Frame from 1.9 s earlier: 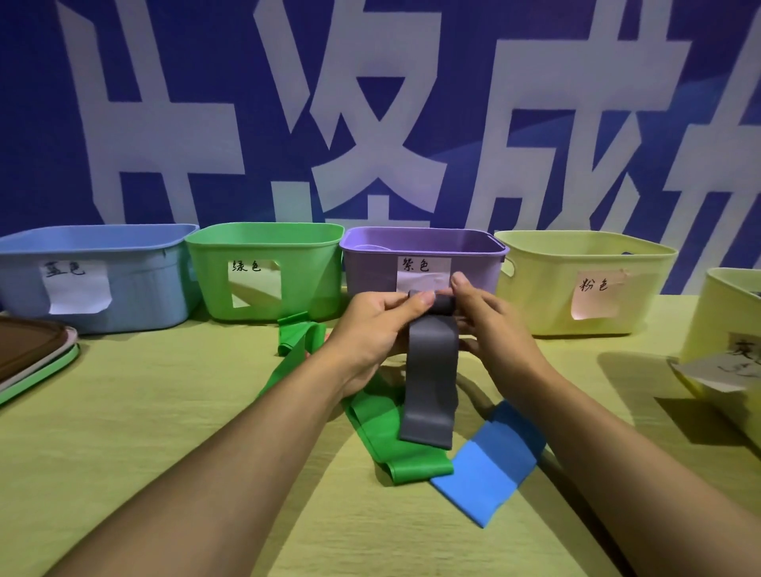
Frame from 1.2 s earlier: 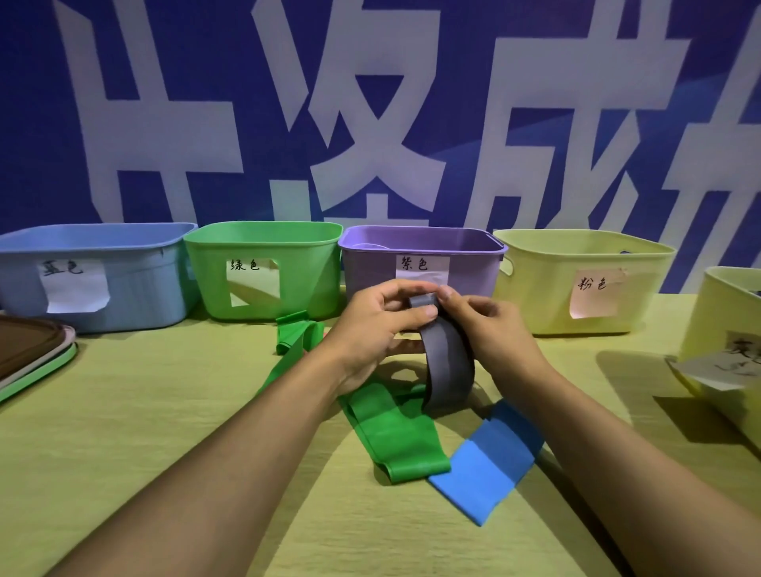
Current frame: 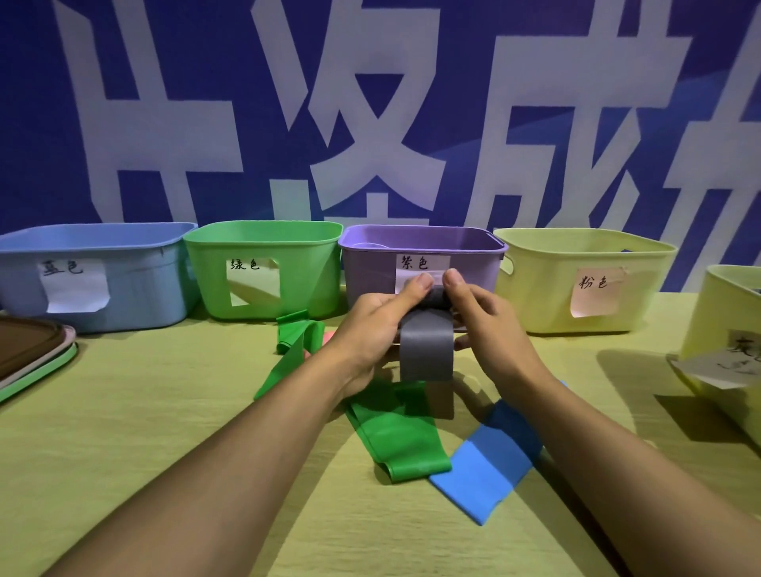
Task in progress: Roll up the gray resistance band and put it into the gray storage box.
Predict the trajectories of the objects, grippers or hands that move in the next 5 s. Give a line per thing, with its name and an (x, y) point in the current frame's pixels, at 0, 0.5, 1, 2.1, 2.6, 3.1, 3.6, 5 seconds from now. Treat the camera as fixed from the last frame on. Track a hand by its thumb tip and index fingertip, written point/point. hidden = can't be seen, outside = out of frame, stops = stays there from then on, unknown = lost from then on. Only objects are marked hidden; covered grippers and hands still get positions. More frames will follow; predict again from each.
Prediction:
gray resistance band: (428, 335) (445, 334) (441, 322) (422, 311) (431, 309) (426, 310) (435, 309) (439, 288)
left hand: (431, 281)/(440, 312) (438, 311)/(447, 309) (437, 305)/(442, 299) (422, 284)/(429, 300) (434, 324)/(437, 298) (435, 331)/(439, 294) (429, 337)/(433, 304) (429, 288)/(434, 278)
right hand: (447, 270)/(427, 294) (446, 275)/(437, 307) (449, 282)/(438, 282) (441, 291)/(430, 279) (445, 278)/(431, 310) (439, 289)/(432, 315) (415, 320)/(426, 309) (446, 287)/(417, 281)

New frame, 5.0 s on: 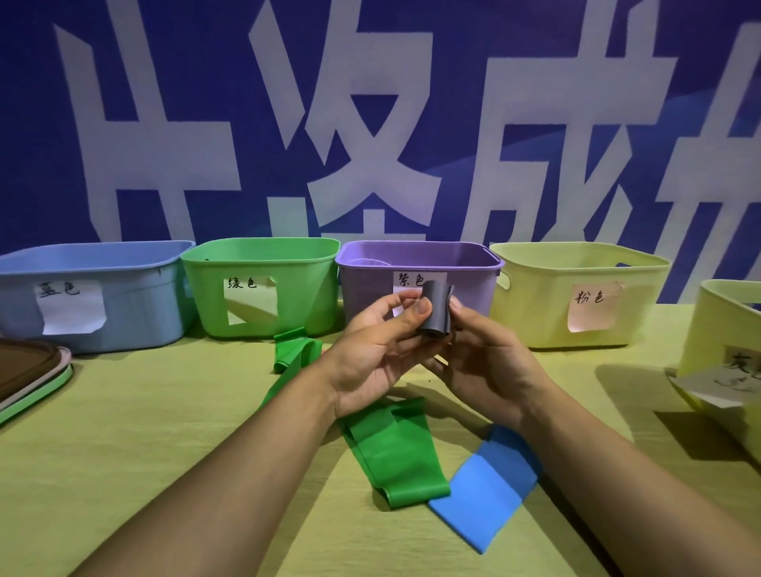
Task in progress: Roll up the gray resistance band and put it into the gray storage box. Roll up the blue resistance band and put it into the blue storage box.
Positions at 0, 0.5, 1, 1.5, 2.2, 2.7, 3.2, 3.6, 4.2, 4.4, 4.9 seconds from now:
gray resistance band: (436, 307) (457, 300) (631, 219) hidden hidden hidden hidden hidden hidden hidden hidden
blue resistance band: (492, 482) (492, 482) (492, 482) (492, 482) (492, 482) (495, 453) (497, 434) (490, 328) (461, 333) (459, 335) (453, 338)
left hand: (426, 308)/(431, 296) (442, 297)/(438, 303) (545, 245)/(554, 268) (597, 269)/(606, 299) (497, 292)/(496, 310) (445, 411)/(443, 415) (454, 366)/(453, 376) (501, 246)/(507, 247) (501, 376)/(497, 350) (476, 386)/(479, 396) (370, 346)/(364, 359)
right hand: (443, 306)/(414, 300) (464, 295)/(447, 292) (637, 202)/(625, 202) outside (618, 281)/(626, 287) (461, 542)/(453, 493) (477, 405)/(478, 414) (503, 169)/(485, 166) (506, 126)/(497, 137) (536, 138)/(528, 152) (589, 333)/(590, 322)

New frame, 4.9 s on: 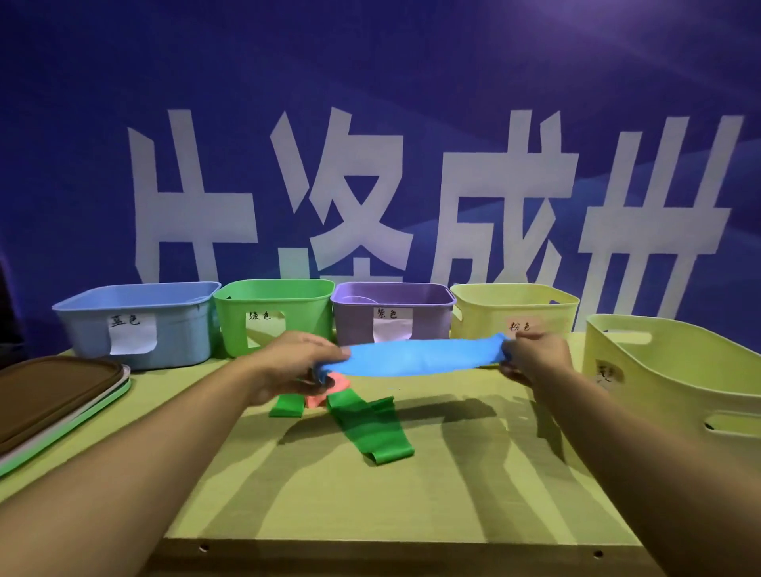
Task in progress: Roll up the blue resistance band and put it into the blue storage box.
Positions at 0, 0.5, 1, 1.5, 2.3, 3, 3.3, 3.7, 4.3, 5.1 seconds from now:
blue resistance band: (414, 356) (398, 361) (404, 365) (402, 334) (390, 356) (404, 381) (401, 398) (398, 412) stops
left hand: (351, 358)/(348, 368) (354, 308)/(346, 282) (382, 312)/(415, 271) (388, 239)/(385, 216) (386, 257)/(376, 235) (405, 291)/(395, 267) (403, 321)/(393, 294) (397, 343)/(387, 317) (396, 341)/(397, 335) (388, 326)/(391, 327)
right hand: (505, 351)/(508, 344) (461, 441)/(455, 435) (376, 329)/(378, 314) (382, 291)/(385, 295) (386, 427)/(410, 444) (416, 339)/(438, 392) (419, 292)/(410, 313) (398, 326)/(395, 331) (411, 316)/(407, 313) (401, 328)/(400, 318)

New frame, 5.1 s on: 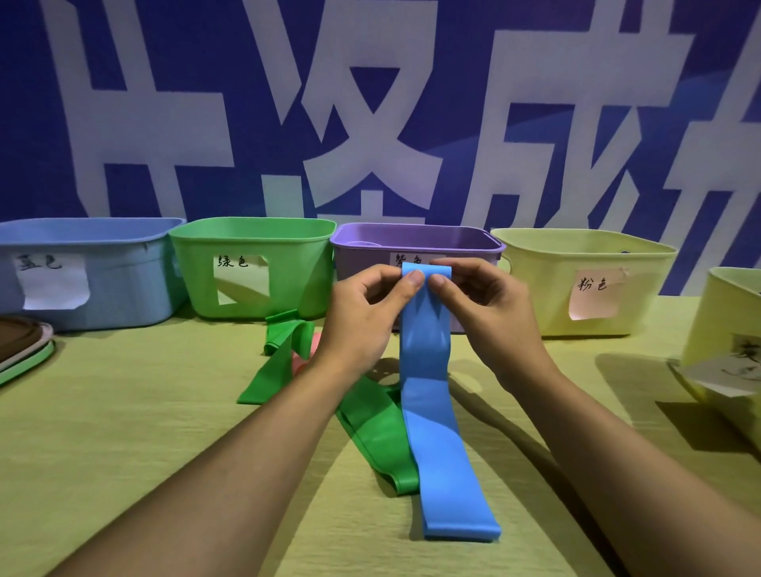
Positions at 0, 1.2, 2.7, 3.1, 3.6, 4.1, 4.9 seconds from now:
blue resistance band: (428, 399) (430, 403) (427, 394) (440, 388) (435, 389) (429, 380) (441, 370)
right hand: (436, 279)/(434, 264) (430, 286)/(428, 261) (426, 294)/(427, 269) (429, 292)/(426, 274) (431, 289)/(422, 287) (427, 294)/(424, 270) (427, 294)/(429, 271)

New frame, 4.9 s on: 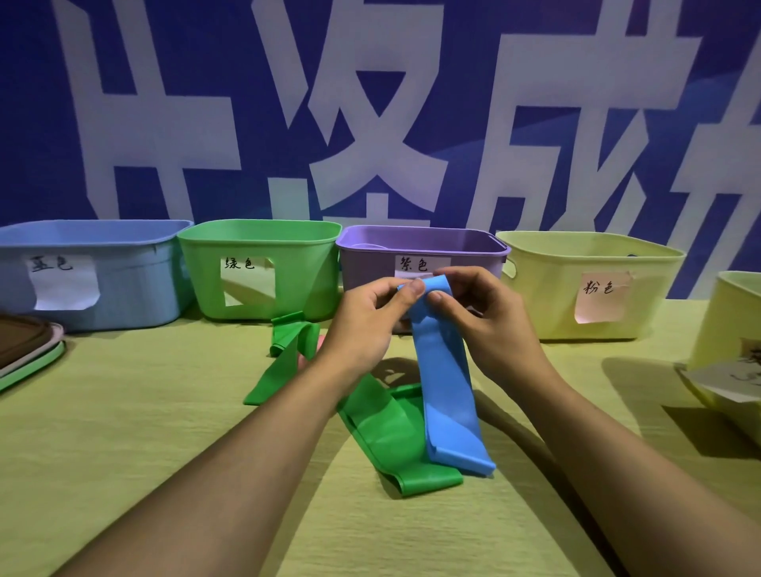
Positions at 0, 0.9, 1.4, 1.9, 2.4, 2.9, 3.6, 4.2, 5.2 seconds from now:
blue resistance band: (446, 372) (450, 372) (441, 364) (440, 364) (444, 366) (443, 360) (446, 352) (444, 351) (444, 328)
left hand: (416, 284)/(428, 285) (412, 275)/(435, 283) (431, 305)/(427, 273) (430, 302)/(428, 284) (431, 297)/(430, 279) (418, 283)/(426, 285) (431, 294)/(432, 278) (418, 280)/(430, 284) (424, 285)/(426, 279)
right hand: (432, 297)/(434, 274) (435, 293)/(432, 288) (443, 286)/(442, 271) (446, 285)/(435, 283) (450, 280)/(439, 300) (433, 297)/(430, 272) (448, 282)/(441, 292) (436, 289)/(432, 279) (442, 285)/(435, 267)

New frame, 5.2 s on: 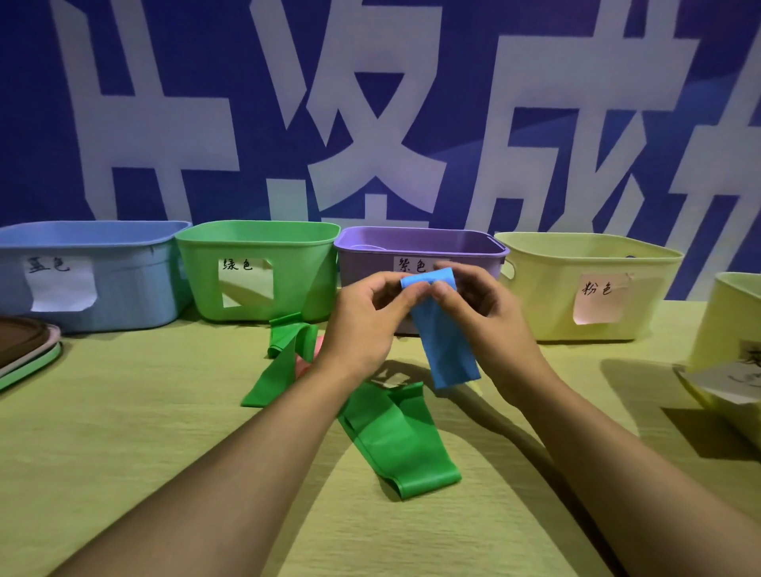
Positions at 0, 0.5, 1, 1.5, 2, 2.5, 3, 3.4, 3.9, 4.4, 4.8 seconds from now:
blue resistance band: (442, 330) (441, 322) (441, 322) (442, 319) (442, 315) (437, 313) (426, 303) (429, 304) (432, 297) (437, 288) (437, 286)
left hand: (422, 286)/(424, 280) (414, 277)/(429, 301) (428, 289)/(428, 280) (415, 277)/(429, 288) (419, 274)/(436, 291) (427, 293)/(426, 281) (414, 284)/(419, 285) (414, 268)/(434, 289) (439, 304)/(435, 281) (419, 279)/(430, 292) (420, 275)/(431, 303)
right hand: (440, 286)/(433, 268) (439, 285)/(430, 285) (447, 279)/(440, 300) (439, 290)/(429, 264) (442, 285)/(432, 291) (441, 278)/(426, 296) (433, 292)/(431, 270) (435, 287)/(425, 283) (451, 273)/(436, 298) (438, 287)/(425, 277) (437, 284)/(422, 290)

